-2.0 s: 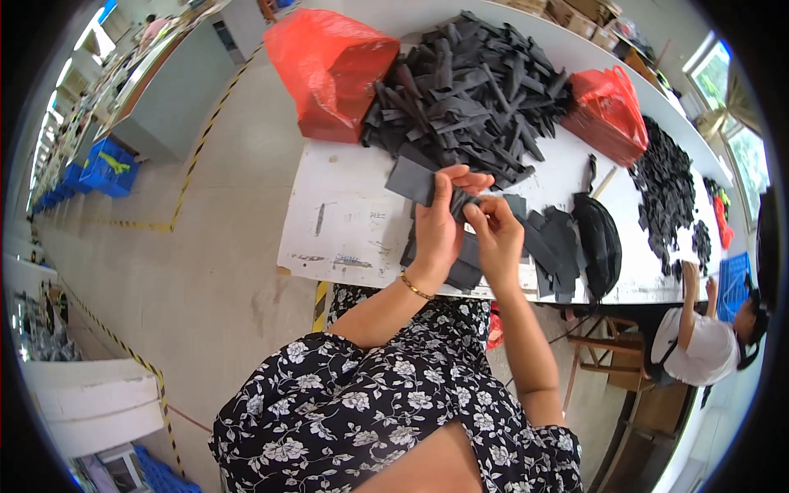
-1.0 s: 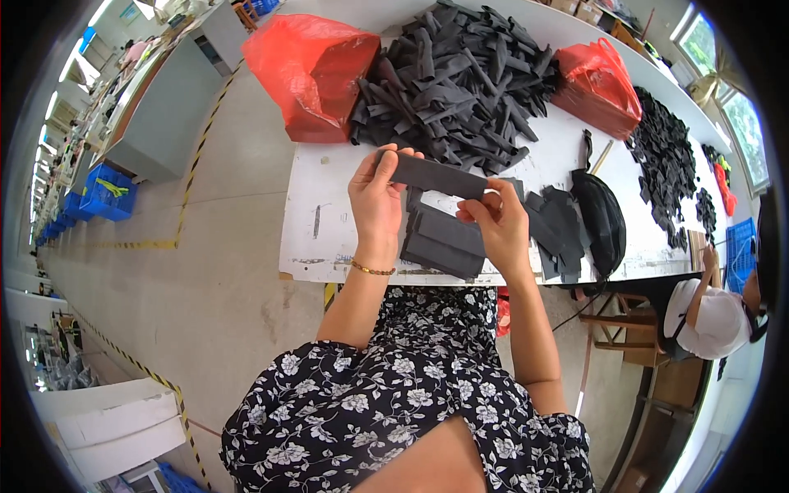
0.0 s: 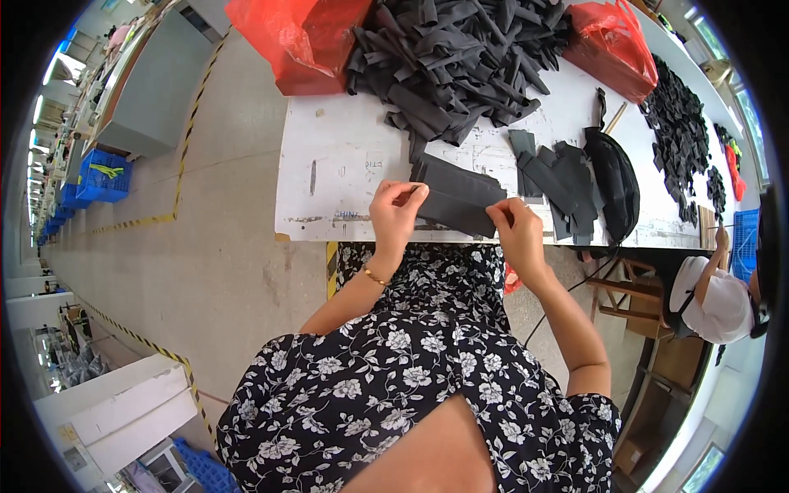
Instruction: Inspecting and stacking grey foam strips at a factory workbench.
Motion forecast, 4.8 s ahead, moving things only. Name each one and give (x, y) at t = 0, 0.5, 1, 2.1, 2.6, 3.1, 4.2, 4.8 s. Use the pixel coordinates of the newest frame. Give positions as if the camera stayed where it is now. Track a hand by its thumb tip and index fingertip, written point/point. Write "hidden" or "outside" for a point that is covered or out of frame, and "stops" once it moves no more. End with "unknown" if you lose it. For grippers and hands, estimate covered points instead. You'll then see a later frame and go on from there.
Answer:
grey fabric sleeve strip: hidden (414, 110) (388, 121) (428, 123) (440, 127) (407, 114) (433, 123) (414, 113)
flat dark foam insert strip: hidden (540, 180) (534, 188) (491, 161) (501, 150) (478, 156) hidden hidden
left hand: (424, 190)/(420, 187) (416, 103)/(402, 118) (383, 122)/(387, 118) (436, 116)/(438, 117) (453, 124)/(447, 108) (457, 114)/(474, 113) (438, 105)/(463, 103) (403, 89)/(430, 80)
right hand: (493, 208)/(497, 210) (546, 183)/(555, 177) (554, 174)/(559, 168) (500, 178)/(494, 152) (509, 167)/(502, 138) (490, 183)/(498, 160) (487, 158)/(489, 153) (492, 139)/(495, 136)

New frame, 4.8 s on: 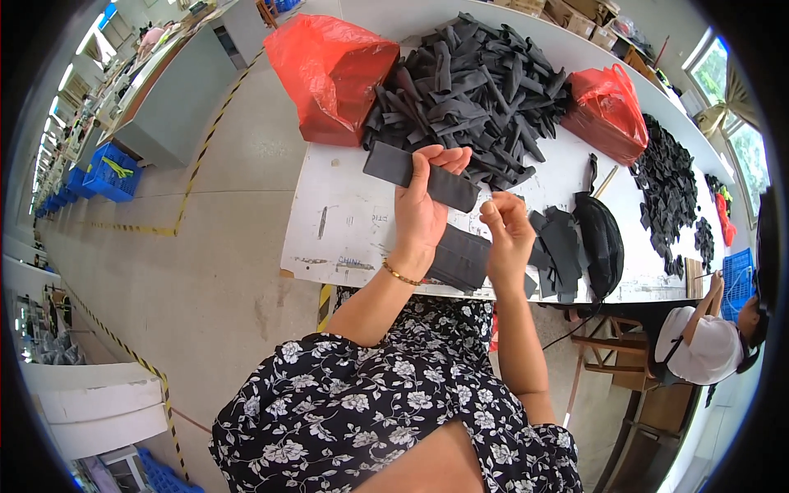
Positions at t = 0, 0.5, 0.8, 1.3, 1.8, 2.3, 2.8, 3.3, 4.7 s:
grey fabric sleeve strip: (420, 176) (444, 189) (440, 181) (444, 187) (450, 181) (450, 179) (455, 211) (457, 240) (456, 242)
left hand: (413, 154)/(436, 148) (405, 171)/(410, 165) (401, 166)/(404, 161) (427, 178)/(432, 185) (437, 186)/(442, 192) (460, 211)/(465, 218) (422, 195)/(427, 195) (421, 219)/(425, 218) (424, 172)/(426, 171)
right hand: (486, 203)/(488, 200) (487, 201)/(492, 202) (479, 201)/(482, 197) (493, 219)/(484, 201) (490, 211)/(473, 216) (484, 212)/(474, 209) (493, 222)/(487, 224) (494, 250)/(491, 253) (510, 230)/(529, 221)

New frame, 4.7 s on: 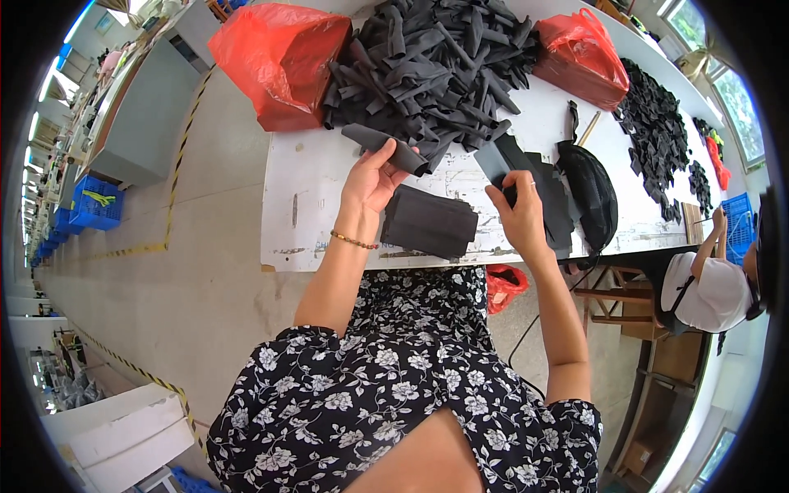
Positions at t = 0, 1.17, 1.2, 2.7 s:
grey fabric sleeve strip: (386, 148) (384, 140) (380, 137) (401, 157)
flat dark foam insert strip: (501, 174) (444, 182) (442, 184) hidden
left hand: (389, 141)/(393, 140) (418, 145)/(428, 134) (422, 144)/(437, 137) (421, 146)/(442, 144)
right hand: (490, 190)/(509, 178) (444, 195)/(451, 161) (440, 197)/(448, 163) (458, 188)/(460, 182)

